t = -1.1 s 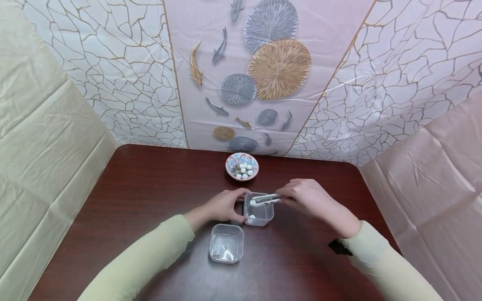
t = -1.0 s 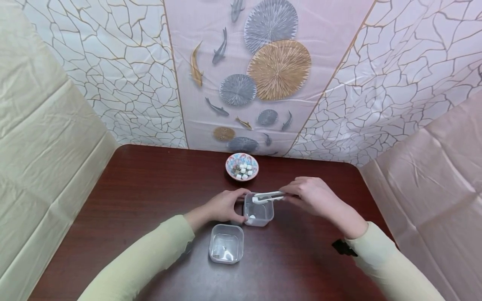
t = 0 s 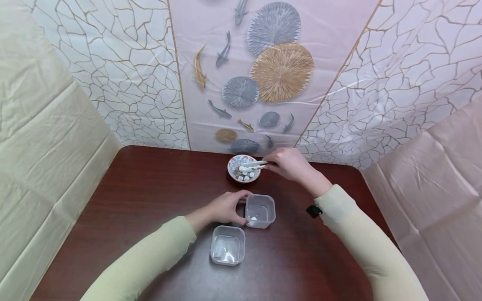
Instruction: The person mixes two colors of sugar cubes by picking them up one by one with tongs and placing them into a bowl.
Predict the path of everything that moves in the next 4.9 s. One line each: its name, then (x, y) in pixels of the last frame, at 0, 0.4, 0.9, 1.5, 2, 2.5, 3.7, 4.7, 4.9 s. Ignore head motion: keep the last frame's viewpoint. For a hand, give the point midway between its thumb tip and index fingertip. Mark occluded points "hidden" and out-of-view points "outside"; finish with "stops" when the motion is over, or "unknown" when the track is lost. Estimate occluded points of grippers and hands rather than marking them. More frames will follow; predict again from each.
white tongs: (256, 166) (253, 166) (258, 166) (277, 185) (272, 205) (266, 209) (266, 204) (269, 170) (264, 165)
white sugar cube: (254, 218) (254, 218) (254, 218) (254, 218) (254, 218) (254, 218) (253, 209) (252, 174) (249, 168)
right hand: (269, 165) (265, 166) (272, 166) (292, 184) (285, 202) (281, 207) (280, 202) (284, 169) (277, 164)

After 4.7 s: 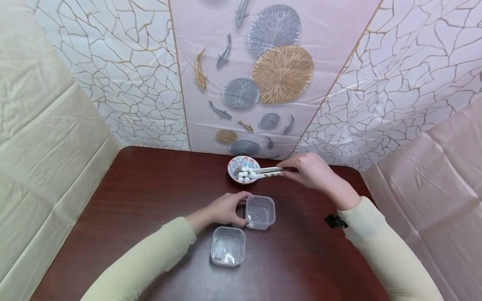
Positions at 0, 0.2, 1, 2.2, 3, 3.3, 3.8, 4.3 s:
white tongs: (269, 171) (264, 166) (252, 162) (278, 190) (265, 209) (262, 210) (263, 208) (271, 195)
white sugar cube: (252, 175) (249, 169) (239, 167) hidden hidden hidden hidden hidden
white sugar cube: (249, 217) (249, 217) (249, 217) (249, 217) (249, 217) (249, 217) (250, 212) (255, 198)
right hand: (284, 170) (277, 165) (263, 161) (292, 187) (280, 207) (276, 209) (278, 206) (287, 193)

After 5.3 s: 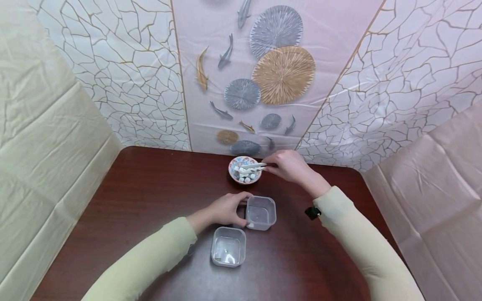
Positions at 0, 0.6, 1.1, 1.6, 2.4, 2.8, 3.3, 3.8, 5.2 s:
white tongs: (256, 167) (251, 164) (261, 170) (276, 185) (271, 210) (265, 213) (262, 212) (265, 205) (255, 168)
white sugar cube: (251, 225) (251, 225) (251, 225) (251, 225) (251, 225) (251, 225) (252, 217) (252, 210) (241, 171)
right hand: (268, 166) (262, 166) (274, 169) (292, 183) (284, 208) (280, 210) (277, 210) (280, 203) (267, 167)

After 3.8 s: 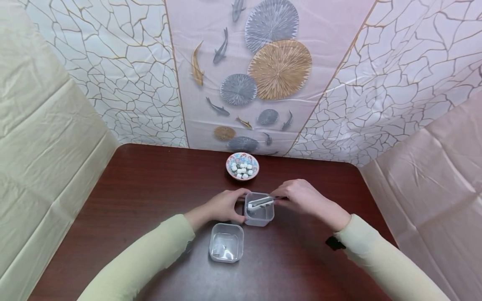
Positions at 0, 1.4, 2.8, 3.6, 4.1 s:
white tongs: (263, 201) (252, 165) (261, 165) (285, 179) (282, 186)
white sugar cube: (250, 207) (239, 168) hidden hidden hidden
left hand: (253, 205) (253, 206) (249, 201) (209, 187) (192, 195)
right hand: (277, 199) (265, 164) (277, 164) (302, 181) (297, 186)

